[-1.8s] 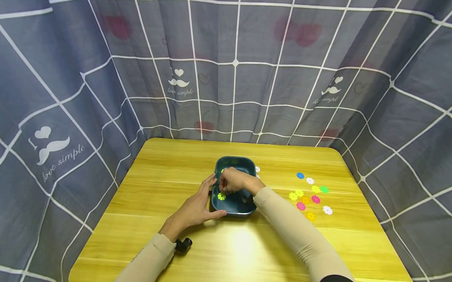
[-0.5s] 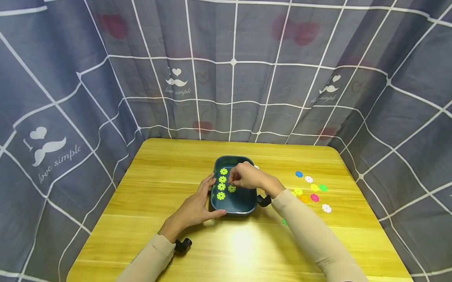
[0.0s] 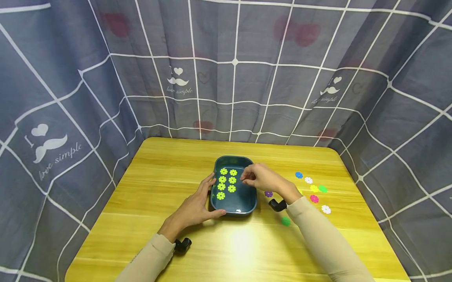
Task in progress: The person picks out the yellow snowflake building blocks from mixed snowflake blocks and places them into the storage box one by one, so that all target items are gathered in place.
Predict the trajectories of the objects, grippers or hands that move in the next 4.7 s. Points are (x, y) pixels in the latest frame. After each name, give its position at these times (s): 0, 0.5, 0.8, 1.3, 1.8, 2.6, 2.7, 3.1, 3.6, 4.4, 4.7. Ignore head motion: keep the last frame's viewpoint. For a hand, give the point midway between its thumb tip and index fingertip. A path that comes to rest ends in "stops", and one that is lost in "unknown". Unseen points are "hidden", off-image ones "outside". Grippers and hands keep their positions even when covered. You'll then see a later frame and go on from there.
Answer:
right hand: (241, 184) (255, 185) (264, 186) (277, 187) (287, 191) (290, 198) (290, 198) (290, 198) (289, 200) (286, 195) (285, 194)

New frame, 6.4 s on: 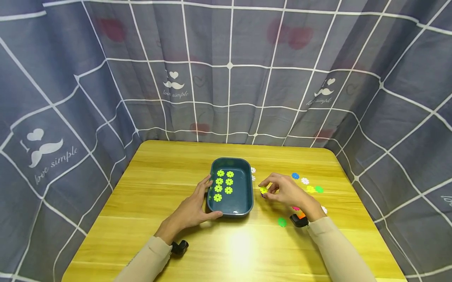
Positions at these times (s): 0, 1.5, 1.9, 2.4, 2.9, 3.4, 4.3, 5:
yellow snowflake block: (263, 190) (242, 189) (237, 189) (232, 187) (228, 189) (226, 193) (226, 197) (228, 197)
right hand: (262, 193) (239, 194) (234, 193) (229, 192) (225, 193) (224, 197) (224, 198) (228, 193)

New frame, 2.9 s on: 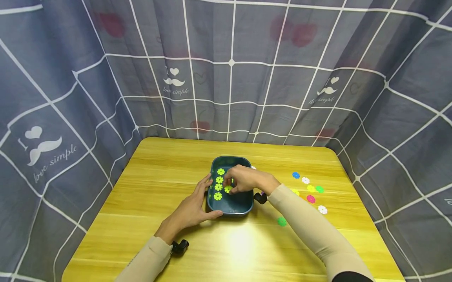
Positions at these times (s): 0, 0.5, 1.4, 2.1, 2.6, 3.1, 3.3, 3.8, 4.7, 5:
right hand: (225, 192) (224, 196) (224, 197) (228, 193) (234, 190) (243, 187) (248, 187) (259, 188) (282, 193) (287, 194)

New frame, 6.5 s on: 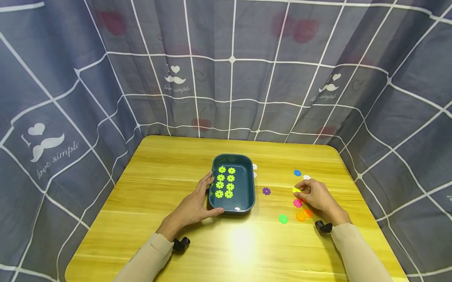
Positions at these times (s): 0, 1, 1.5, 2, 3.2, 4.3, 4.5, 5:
yellow snowflake block: (296, 190) (296, 190) (296, 190) (295, 190) (287, 187) (279, 188) (277, 188) (271, 188)
right hand: (295, 194) (295, 194) (295, 194) (294, 194) (285, 191) (278, 191) (277, 192) (270, 192)

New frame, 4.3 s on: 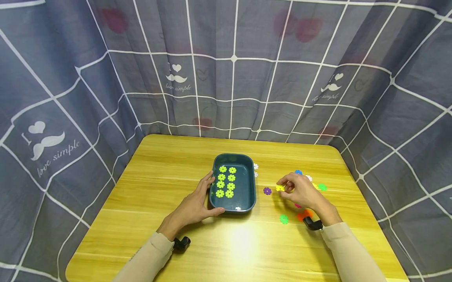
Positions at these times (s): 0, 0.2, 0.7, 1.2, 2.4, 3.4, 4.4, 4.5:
yellow snowflake block: (280, 188) (278, 188) (272, 188) (265, 189) (252, 191) (240, 193) (227, 195) (226, 195)
right hand: (279, 191) (278, 192) (271, 192) (263, 193) (249, 195) (237, 196) (223, 199) (223, 199)

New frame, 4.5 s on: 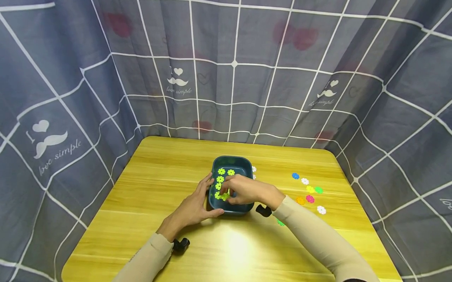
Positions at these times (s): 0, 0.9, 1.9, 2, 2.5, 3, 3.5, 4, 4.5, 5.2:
yellow snowflake block: (225, 196) (221, 199) (219, 205) stops
right hand: (222, 200) (217, 203) (217, 203) (217, 203) (220, 200) (225, 196) (232, 191) (241, 187) (248, 184) (260, 182)

